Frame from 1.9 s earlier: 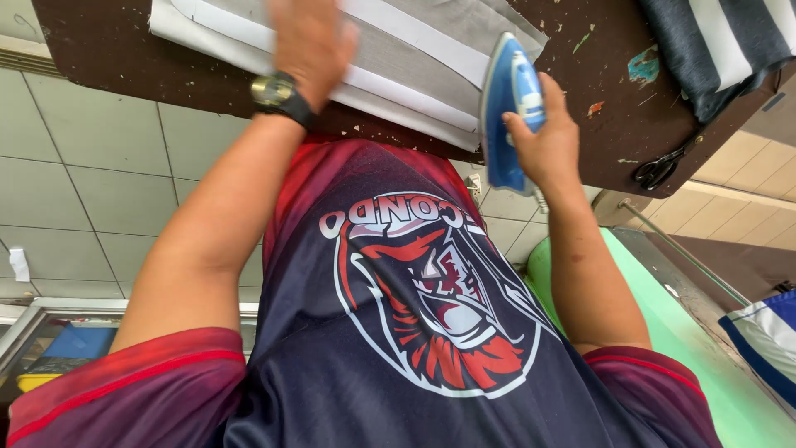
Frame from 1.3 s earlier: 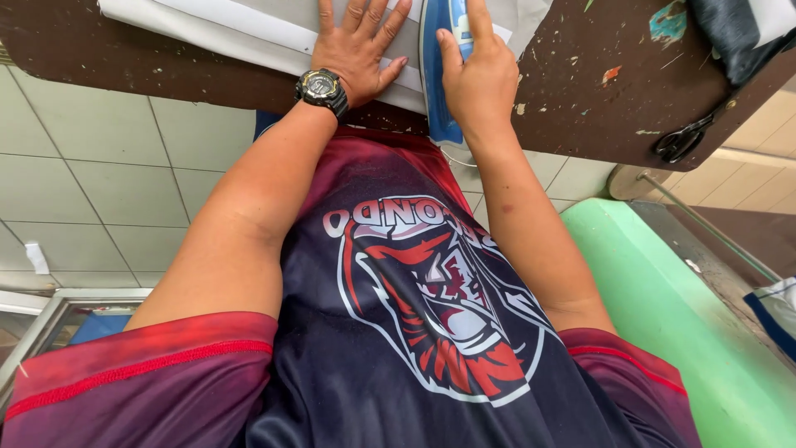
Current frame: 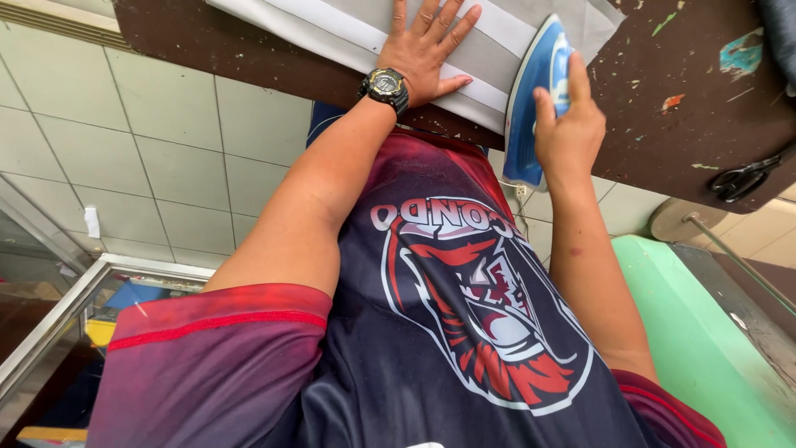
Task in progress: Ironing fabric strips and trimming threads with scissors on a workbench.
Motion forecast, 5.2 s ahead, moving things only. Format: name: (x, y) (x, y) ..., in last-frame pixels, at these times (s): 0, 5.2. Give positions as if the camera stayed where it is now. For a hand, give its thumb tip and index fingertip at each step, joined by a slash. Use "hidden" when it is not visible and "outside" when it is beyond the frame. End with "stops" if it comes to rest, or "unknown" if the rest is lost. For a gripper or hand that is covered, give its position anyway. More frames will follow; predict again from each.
blue and white clothes iron: (537, 102) (471, 94)
left hand: (472, 80)/(478, 7) outside
right hand: (542, 90)/(577, 53) (431, 113)/(443, 67)

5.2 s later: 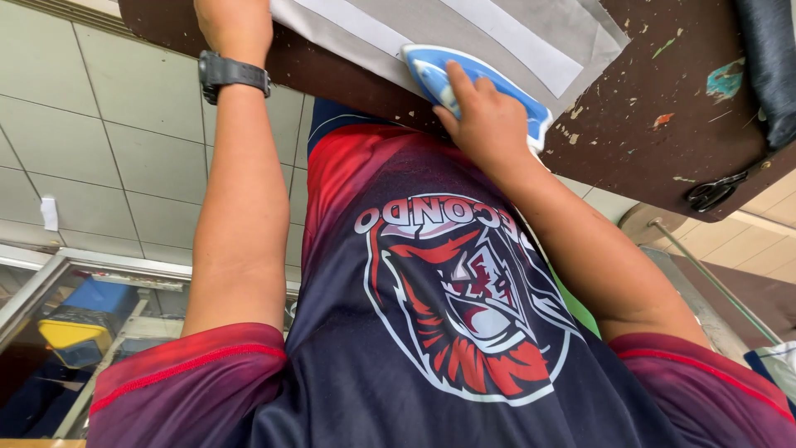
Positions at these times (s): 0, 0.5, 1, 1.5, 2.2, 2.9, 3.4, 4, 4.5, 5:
blue and white clothes iron: (479, 95) (439, 77) (520, 130) (518, 124) (498, 116) (597, 168) (574, 134) (554, 107) (540, 103) (510, 100)
grey fabric piece with two white strips: (435, 22) (450, 37) (442, 37) (445, 35) (444, 34) (440, 46) (425, 33) (431, 23) stops
left hand: outside outside outside outside outside outside outside outside (482, 75)/(493, 17) (412, 67)/outside
right hand: (437, 112)/(453, 66) (390, 92)/(405, 44) (486, 142)/(506, 104) (479, 136)/(500, 96) (457, 131)/(473, 88) (567, 185)/(586, 148) (579, 129)/(623, 95) (564, 90)/(597, 65) (549, 85)/(580, 58) (522, 87)/(554, 63)

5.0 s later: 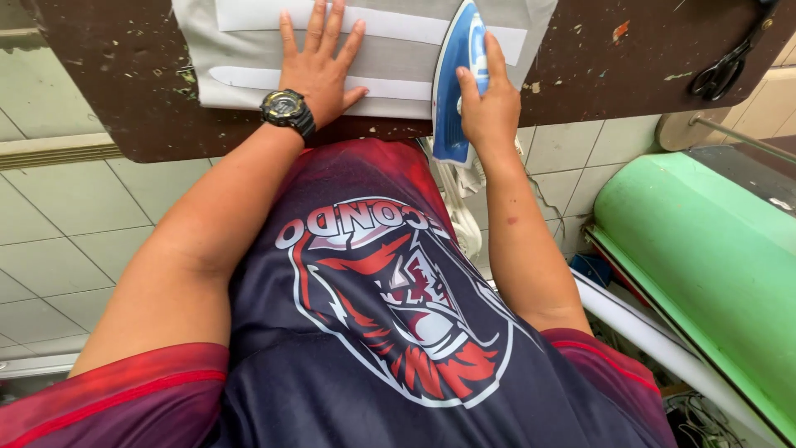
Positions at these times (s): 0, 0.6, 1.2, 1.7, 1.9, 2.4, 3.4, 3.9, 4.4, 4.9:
blue and white clothes iron: (460, 85) (435, 94) (455, 66) (456, 63) (453, 68) (427, 93) (382, 58) (355, 87) (337, 85) (291, 72)
left hand: (366, 92)/(363, 20) (309, 94)/(309, 17) (328, 79)/(327, 53) (353, 94)/(360, 62) (309, 96)/(322, 24) (300, 93)/(309, 21) (281, 91)/(271, 12) (268, 87)/(245, 8) (267, 85)/(247, 8) (248, 81)/(214, 2)
right hand: (465, 69)/(487, 35) (442, 74)/(472, 52) (471, 20)/(491, 28) (474, 19)/(493, 24) (471, 20)/(489, 29) (432, 67)/(466, 56) (377, 18)/outside (349, 68)/(384, 42) (330, 66)/(365, 37) (286, 63)/(307, 14)

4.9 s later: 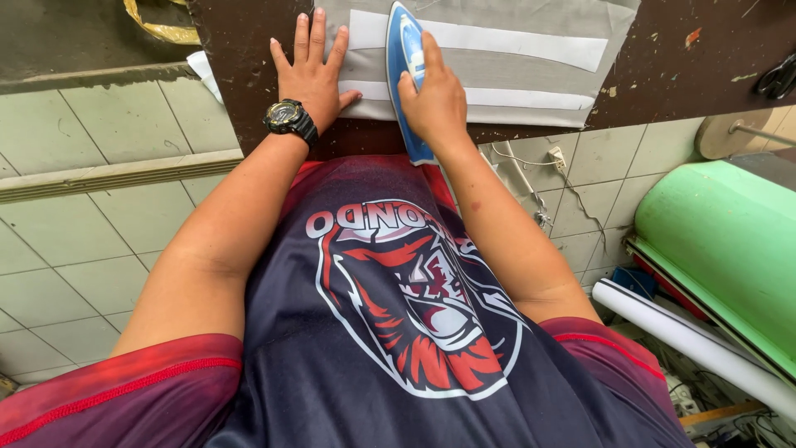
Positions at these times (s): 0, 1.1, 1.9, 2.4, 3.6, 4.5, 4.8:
blue and white clothes iron: (408, 82) (354, 76) (357, 83) (379, 49) (422, 96) (459, 65) (460, 91)
left hand: (357, 95)/(344, 27) (336, 113)/(311, 36) (331, 116)/(306, 36) (333, 96)/(290, 25) (381, 94)/(379, 34) stops
right hand: (407, 74)/(427, 32) (346, 50)/outside (349, 64)/(359, 17) (377, 16)/outside (417, 80)/(436, 45) (464, 31)/outside (464, 71)/(489, 41)

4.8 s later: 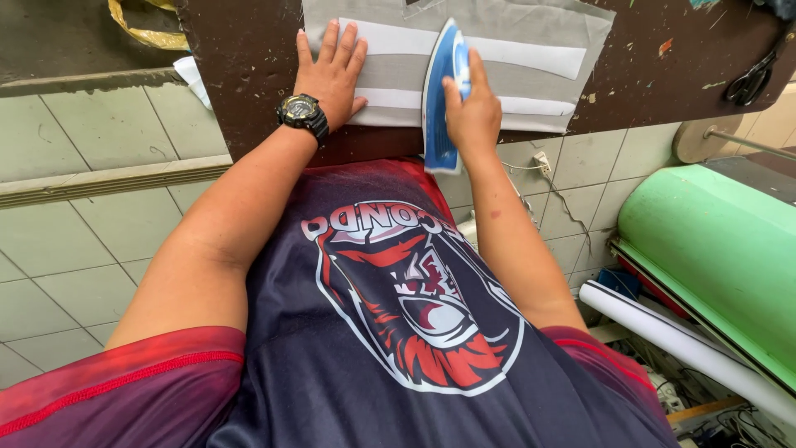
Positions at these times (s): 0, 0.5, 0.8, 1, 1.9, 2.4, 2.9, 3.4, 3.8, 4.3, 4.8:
blue and white clothes iron: (445, 97) (460, 77) (462, 78) (465, 89) (500, 84) (501, 111) (531, 92) (514, 113) (540, 99) (563, 88) (541, 117)
left hand: (366, 100)/(363, 40) (366, 100)/(357, 35) (360, 93)/(327, 14) (359, 93)/(325, 12) (359, 93)/(320, 11) (325, 48)/(302, 40) (329, 48)/(302, 42) (325, 62)/(306, 73) (323, 63)/(293, 74) (327, 65)/(300, 77) (329, 68)/(327, 72)
right hand: (449, 79)/(473, 50) (466, 47)/(493, 20) (469, 48)/(495, 19) (470, 68)/(496, 40) (513, 58)/(540, 36) (511, 93)/(535, 71) (542, 64)/(572, 47) (521, 92)/(548, 76) (550, 75)/(580, 60) (581, 60)/(610, 46) (553, 98)/(581, 87)

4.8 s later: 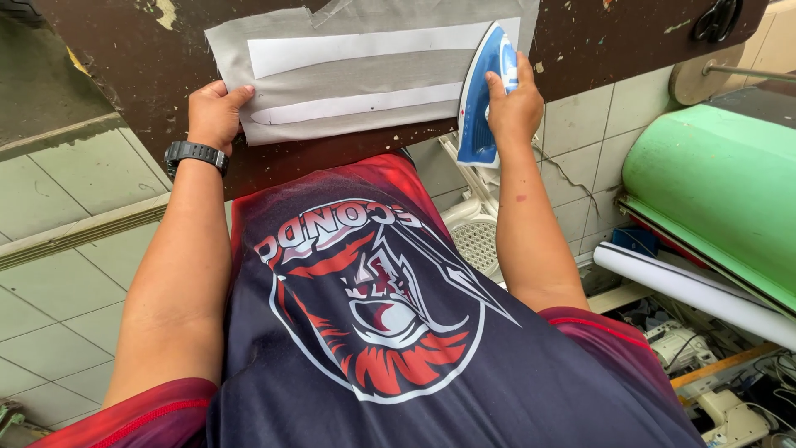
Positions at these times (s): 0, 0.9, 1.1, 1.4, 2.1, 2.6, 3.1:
blue and white clothes iron: (485, 95) (512, 77) (502, 97) (497, 116) (512, 121) (510, 153) (491, 95)
right hand: (492, 73)/(521, 54) (524, 44)/(555, 25) (513, 73)/(543, 55) (507, 93)/(534, 79) (523, 99)/(552, 86) (523, 135)/(545, 123) (497, 66)/(525, 47)

